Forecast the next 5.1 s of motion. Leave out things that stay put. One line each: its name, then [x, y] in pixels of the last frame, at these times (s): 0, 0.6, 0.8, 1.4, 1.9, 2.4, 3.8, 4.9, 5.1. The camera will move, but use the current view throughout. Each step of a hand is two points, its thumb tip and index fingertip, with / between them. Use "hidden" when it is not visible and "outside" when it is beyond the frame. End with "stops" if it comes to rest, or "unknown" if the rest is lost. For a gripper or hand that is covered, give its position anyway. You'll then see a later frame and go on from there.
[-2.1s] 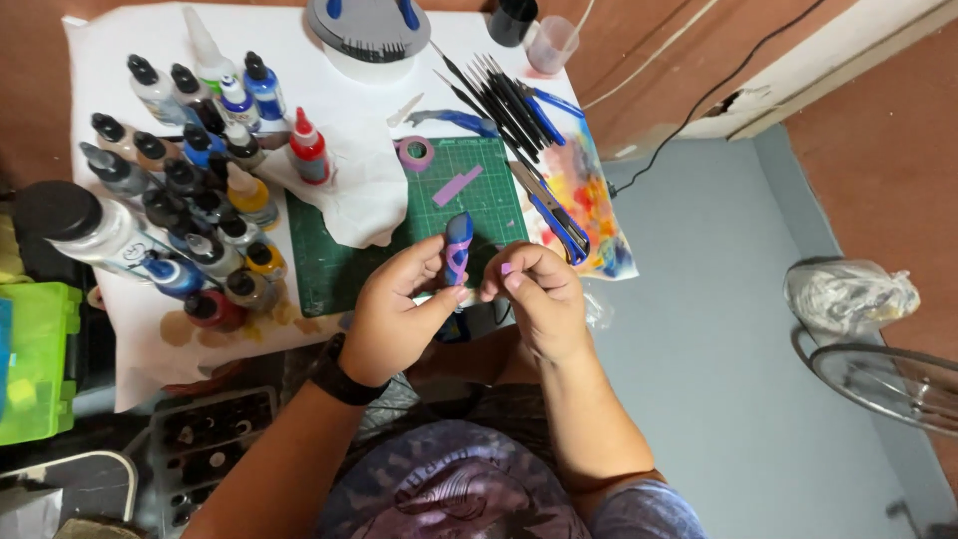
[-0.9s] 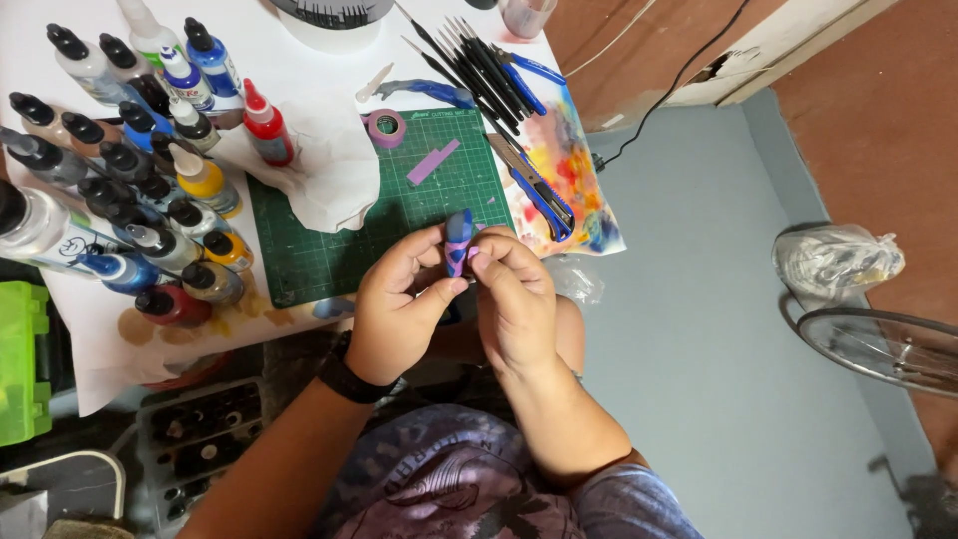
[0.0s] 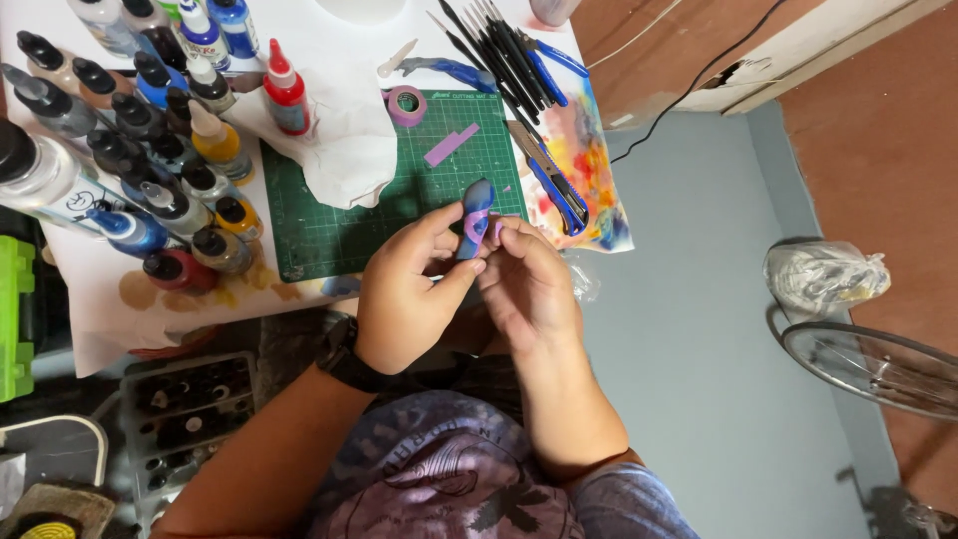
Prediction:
blue figurine arm with purple masking tape: [473, 228] [470, 230] [471, 231] [474, 230] [482, 232] [490, 240] [472, 247] stops
small piece of purple masking tape: [498, 229] [496, 226] [497, 227] [504, 244] [507, 243] [514, 232] [500, 235] [497, 254] [492, 254]
left hand: [473, 259]/[459, 204] [471, 263]/[455, 209] [470, 264]/[455, 210] [473, 262]/[471, 210] [478, 270]/[470, 212] [485, 277]/[477, 221] [483, 283]/[457, 196] [476, 265]/[479, 217] [476, 264]/[478, 217]
right hand: [507, 235]/[502, 242] [504, 234]/[497, 239] [504, 233]/[497, 241] [511, 248]/[506, 255] [516, 249]/[511, 256] [517, 236]/[518, 247] [511, 238]/[504, 251] [496, 257]/[504, 270] [495, 257]/[500, 271]

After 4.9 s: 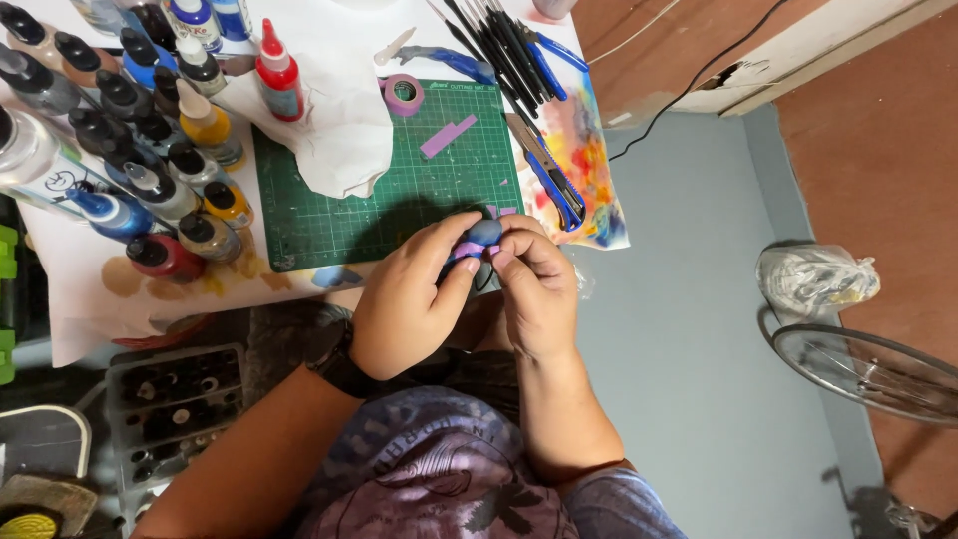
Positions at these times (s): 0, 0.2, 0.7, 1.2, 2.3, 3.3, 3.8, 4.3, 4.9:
left hand: [473, 260]/[476, 212] [473, 260]/[475, 212] [475, 259]/[477, 212] [474, 262]/[478, 214] [476, 262]/[480, 213] [478, 251]/[484, 205] [468, 244]/[478, 205] [486, 249]/[496, 208] [483, 259]/[488, 217]
right hand: [493, 253]/[500, 266] [492, 253]/[497, 267] [491, 253]/[496, 268] [493, 254]/[497, 267] [490, 252]/[494, 267] [502, 241]/[503, 258] [482, 238]/[503, 226] [494, 235]/[505, 213] [491, 251]/[508, 222]

